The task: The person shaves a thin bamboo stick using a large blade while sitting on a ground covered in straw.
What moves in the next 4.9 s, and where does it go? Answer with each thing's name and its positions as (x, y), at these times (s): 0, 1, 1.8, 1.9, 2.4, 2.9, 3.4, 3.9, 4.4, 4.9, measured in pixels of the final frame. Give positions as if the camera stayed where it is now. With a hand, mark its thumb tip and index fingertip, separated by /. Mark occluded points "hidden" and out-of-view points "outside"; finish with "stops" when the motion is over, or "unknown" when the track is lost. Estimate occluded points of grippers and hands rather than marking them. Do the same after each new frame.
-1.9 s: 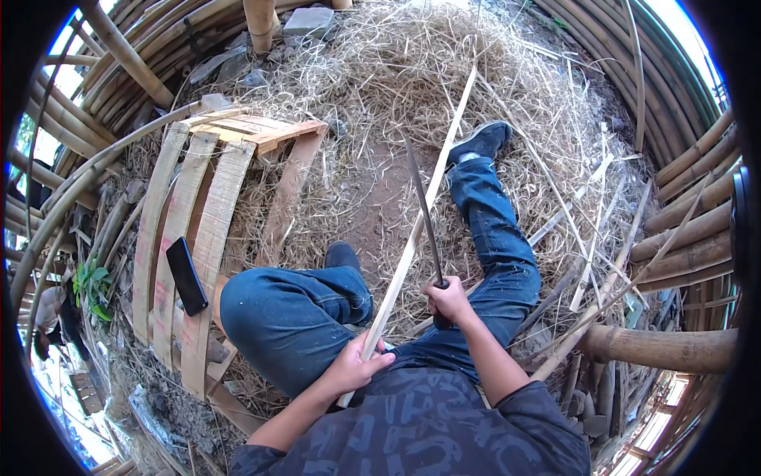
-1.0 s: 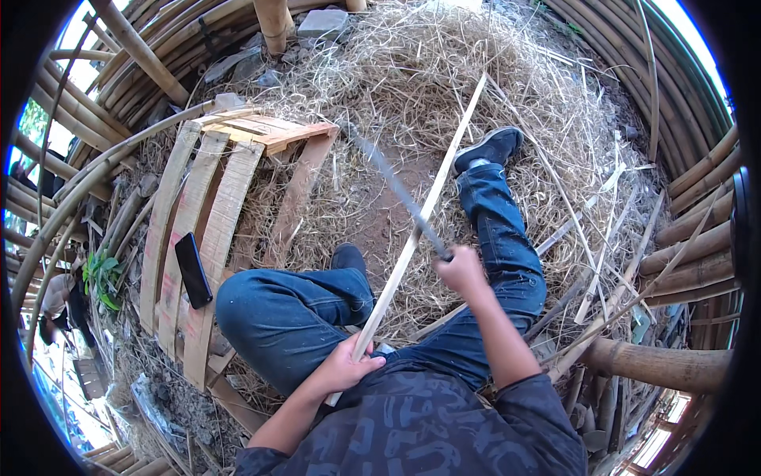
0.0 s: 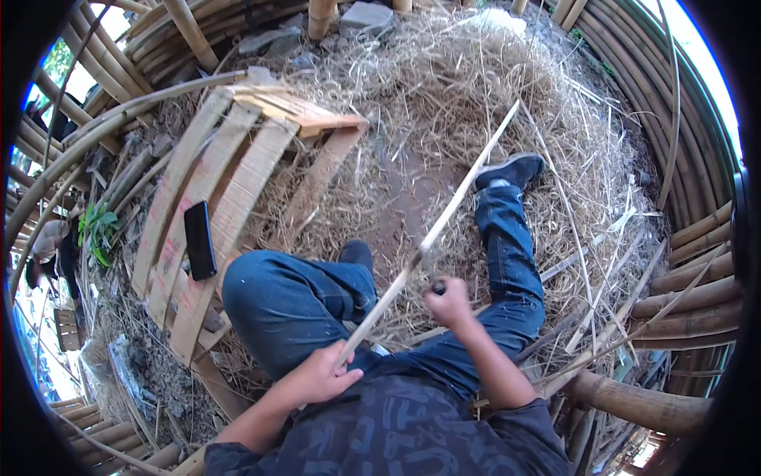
large steel machete with black handle: (426, 252) (398, 227) (410, 194) (360, 234) (347, 253) (418, 198) (418, 214) (421, 202) (398, 217) (382, 229)
long thin bamboo stick: (430, 239) (432, 232) (436, 221) (431, 224) (423, 223) (432, 222) (423, 230) stops
left hand: (363, 375)/(349, 363) (363, 367)/(352, 356) (354, 367)/(350, 355) (352, 368)/(346, 356) (348, 368)/(344, 356) (353, 362)/(348, 352) (353, 359)/(347, 348) (358, 376)/(349, 359) (358, 375)/(347, 362) (360, 371)/(349, 359)
right hand: (425, 293)/(428, 295) (424, 286)/(432, 283) (429, 261)/(432, 258) (415, 282)/(422, 271) (402, 298)/(410, 285) (442, 255)/(446, 253) (435, 271)/(438, 271) (455, 251)/(459, 248) (447, 255)/(452, 254) (436, 266)/(441, 262)

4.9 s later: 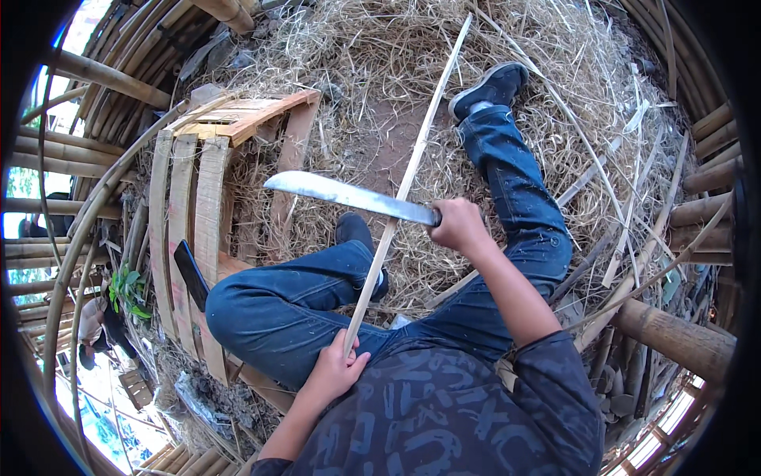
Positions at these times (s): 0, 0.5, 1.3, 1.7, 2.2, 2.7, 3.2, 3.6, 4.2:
large steel machete with black handle: (363, 199) (374, 181) (369, 190) (376, 194) (350, 196) (350, 204) (432, 146) (441, 128) (435, 149)
long thin bamboo stick: (403, 190) (408, 190) (409, 185) (410, 181) (412, 181) (415, 197) (428, 189) stops
left hand: (370, 357)/(356, 347) (369, 354)/(356, 344) (370, 350)/(359, 338) (371, 349)/(361, 337) (378, 348)/(366, 337) (384, 329)/(378, 327) (399, 330)/(389, 334) (397, 325)/(386, 331) (396, 326)/(386, 327)
right hand: (433, 222)/(438, 215) (444, 201)/(449, 196) (440, 206)/(443, 196) (446, 198)/(451, 188) (412, 236)/(417, 227) (416, 260)/(419, 253) (462, 191)/(474, 195) (463, 185)/(473, 188) (479, 200)/(486, 204)

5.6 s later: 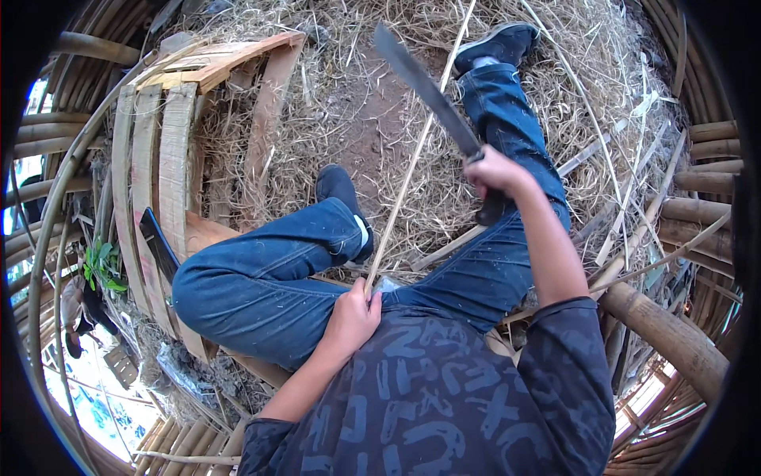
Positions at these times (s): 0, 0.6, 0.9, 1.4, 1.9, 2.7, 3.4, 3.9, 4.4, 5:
large steel machete with black handle: (440, 107) (443, 125) (441, 131) (441, 124) (453, 117) (435, 145) (427, 141) (411, 179) (409, 181) (422, 179)
long thin bamboo stick: (420, 145) (423, 147) (418, 151) (417, 150) (419, 150) (414, 157) (418, 151) (414, 157) (412, 158) (411, 185)
left hand: (378, 293)/(367, 297) (375, 292)/(366, 295) (375, 293)/(367, 296) (374, 292)/(367, 296) (373, 293)/(366, 298) (374, 291)/(365, 297) (375, 289)/(367, 292) (372, 287)/(366, 289) (375, 285)/(368, 284) (368, 333)/(356, 326)
right hand: (465, 174)/(470, 177) (476, 200)/(479, 198) (473, 204)/(477, 203) (471, 200)/(474, 200) (477, 204)/(479, 197) (460, 225)/(461, 218) (479, 199)/(475, 186) (470, 224)/(466, 212) (458, 245)/(458, 236) (456, 257)/(459, 248)

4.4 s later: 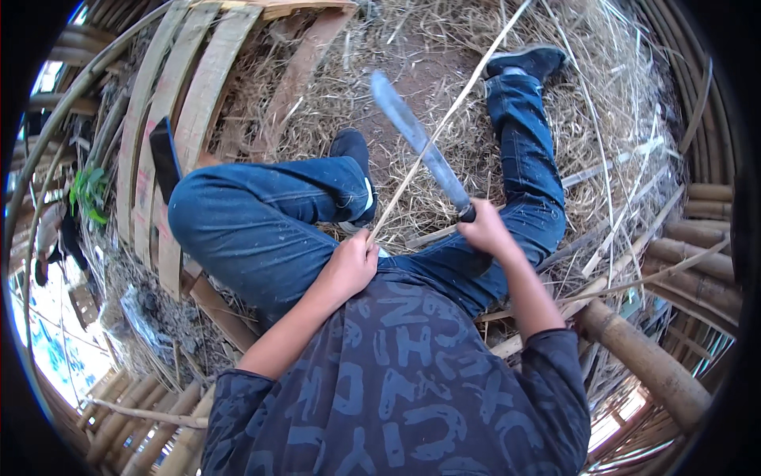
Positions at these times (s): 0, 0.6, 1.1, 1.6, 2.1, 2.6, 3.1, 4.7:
large steel machete with black handle: (428, 155) (443, 152) (443, 154) (448, 152) (445, 156) (439, 151) (435, 152) (409, 158)
long thin bamboo stick: (438, 132) (437, 150) (440, 151) (443, 165) (444, 173) (436, 186) (430, 189) (392, 189)
left hand: (376, 245)/(368, 244) (363, 290)/(350, 282) (359, 290)/(348, 297) (364, 291)/(355, 298) (362, 295)/(355, 299) (354, 287)/(347, 292) (344, 282)/(339, 289) (323, 253)/(313, 243)
right hand: (462, 224)/(462, 217) (460, 232)/(464, 225) (480, 233)/(480, 227) (486, 233)/(488, 224) (487, 234)/(489, 223) (487, 244)/(487, 230) (484, 252)/(482, 232) (471, 262)/(471, 242)

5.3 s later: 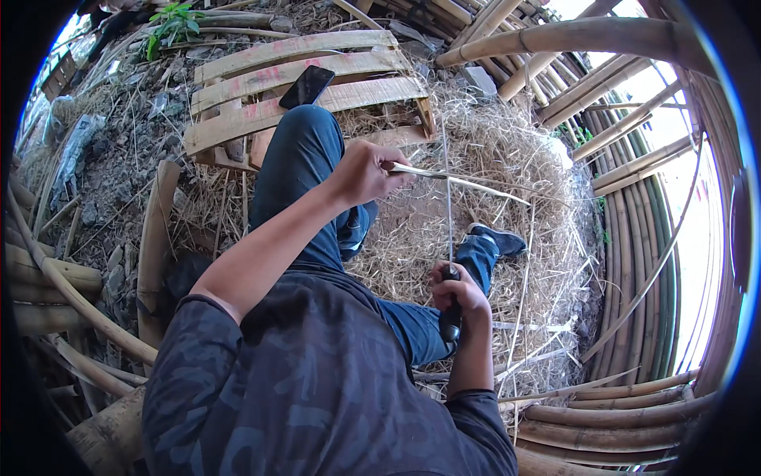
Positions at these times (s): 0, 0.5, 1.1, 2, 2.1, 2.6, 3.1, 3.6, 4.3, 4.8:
large steel machete with black handle: (449, 208) (435, 177) (436, 152) (424, 169) (427, 170) (430, 177) (433, 179) (432, 181) (435, 190) (432, 194)
long thin bamboo stick: (461, 182) (455, 160) (478, 130) (493, 130) (498, 130) (496, 141) (497, 145) stops
thin bamboo sliver: hidden (433, 148) (438, 124) (430, 137) (433, 137) (437, 145) (443, 137) (432, 118) (469, 42) (309, 94)
left hand: (408, 176)/(407, 169) (401, 147)/(399, 145) (403, 124)/(397, 118) (414, 137)/(407, 133) (414, 137)/(407, 134) (408, 138)/(403, 133) (409, 131)/(411, 128) (408, 117)/(405, 113) (420, 79)/(416, 77) (294, 112)/(285, 101)
right hand: (432, 287)/(438, 278) (429, 260)/(436, 249) (425, 239)/(430, 230) (410, 256)/(415, 246) (412, 255)/(418, 246) (413, 252)/(419, 252) (413, 252)/(418, 251) (428, 250)/(429, 248) (436, 263)/(439, 258) (432, 265)/(436, 262)

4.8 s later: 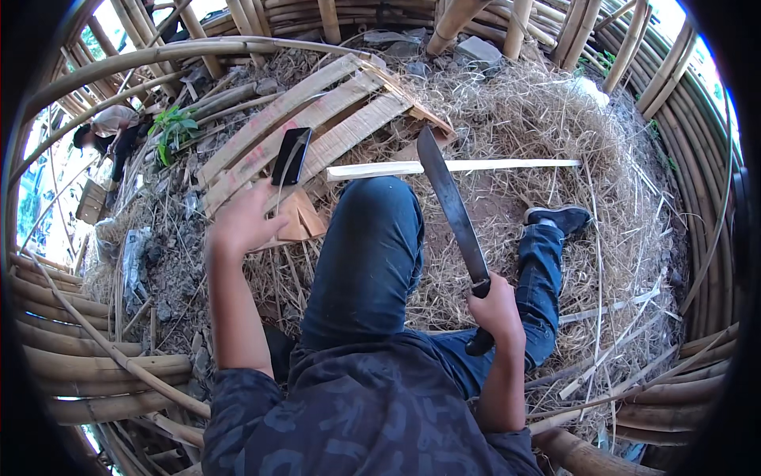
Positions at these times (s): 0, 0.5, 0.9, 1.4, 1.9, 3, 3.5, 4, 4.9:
large steel machete with black handle: (458, 214) (466, 214) (445, 194) (408, 210) (417, 183) (415, 181) (563, 211) (430, 188) (544, 189)
long thin bamboo stick: (458, 165) (457, 155) (483, 158) (491, 163) (507, 156) (515, 161) (514, 155) (524, 158) (531, 153)
left hand: (277, 198)/(268, 188) (360, 187)/(361, 187) (383, 220)/(379, 212) (401, 233)/(394, 225) (397, 231)/(385, 228) (399, 239)/(391, 230) (402, 237)/(391, 232) (394, 248)/(385, 243) (408, 234)/(399, 228)
right hand: (476, 292)/(482, 286) (478, 299)/(487, 295) (471, 279)/(485, 268) (481, 267)/(491, 247) (474, 262)/(481, 250) (475, 235)/(485, 231) (557, 247)/(565, 247) (492, 230)/(501, 227) (534, 231)/(538, 233)

